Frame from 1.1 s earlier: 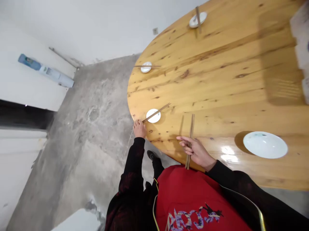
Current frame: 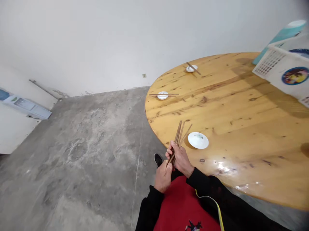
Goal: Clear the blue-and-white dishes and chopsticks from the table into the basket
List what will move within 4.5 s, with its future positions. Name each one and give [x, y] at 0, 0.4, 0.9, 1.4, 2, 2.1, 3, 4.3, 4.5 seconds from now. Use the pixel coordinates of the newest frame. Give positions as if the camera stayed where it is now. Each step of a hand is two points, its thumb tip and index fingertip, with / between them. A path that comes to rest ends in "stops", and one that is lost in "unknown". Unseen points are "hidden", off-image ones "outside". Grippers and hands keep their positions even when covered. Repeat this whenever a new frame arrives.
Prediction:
bundle of wooden chopsticks: [177, 142] [157, 114] [169, 105] [154, 97] [159, 86] [160, 85] [172, 78] [183, 73] [184, 74]
pair of wooden chopsticks: [194, 68] [194, 68] [194, 68] [194, 68] [194, 68] [194, 68] [194, 68] [180, 80] [185, 78]
left hand: [170, 163]/[174, 166] [140, 123]/[148, 129] [148, 102]/[149, 100] unknown
right hand: [169, 139]/[170, 149] [150, 111]/[153, 120] [162, 100]/[161, 110] [155, 91]/[153, 97] [158, 78]/[155, 87] [159, 76]/[156, 85] [168, 74]/[164, 82] [184, 68]/[181, 76] [185, 66]/[180, 73]

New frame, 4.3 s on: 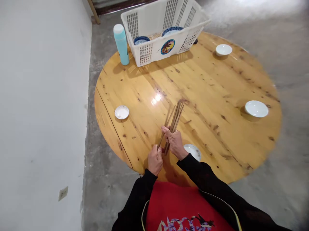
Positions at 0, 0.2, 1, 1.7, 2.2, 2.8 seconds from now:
bundle of wooden chopsticks: [174, 127] [174, 127] [202, 135] [257, 173] outside outside
pair of wooden chopsticks: [164, 132] [167, 125] hidden hidden hidden hidden
small white dish: [122, 112] [122, 112] [122, 112] [132, 116] [189, 149] [188, 150]
left hand: [164, 148]/[164, 151] [166, 146]/[166, 150] [138, 129]/[141, 132] [128, 119]/[130, 122] [180, 149]/[180, 155] [180, 148]/[180, 155]
right hand: [161, 127]/[167, 131] [162, 125]/[164, 133] [177, 141]/[185, 147] [225, 163]/[228, 179] [273, 186]/[270, 199] outside/[296, 208]

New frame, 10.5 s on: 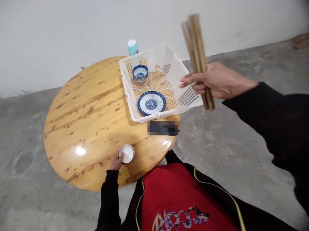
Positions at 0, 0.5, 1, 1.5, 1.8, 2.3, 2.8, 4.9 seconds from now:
bundle of wooden chopsticks: [200, 62] [170, 93] [165, 96] [162, 96] [162, 95] [168, 97] [173, 98] [161, 94]
right hand: [183, 82]/[187, 82] [164, 98]/[166, 97] [162, 103]/[165, 99] [159, 103]/[162, 100] [158, 100]/[162, 99] unknown

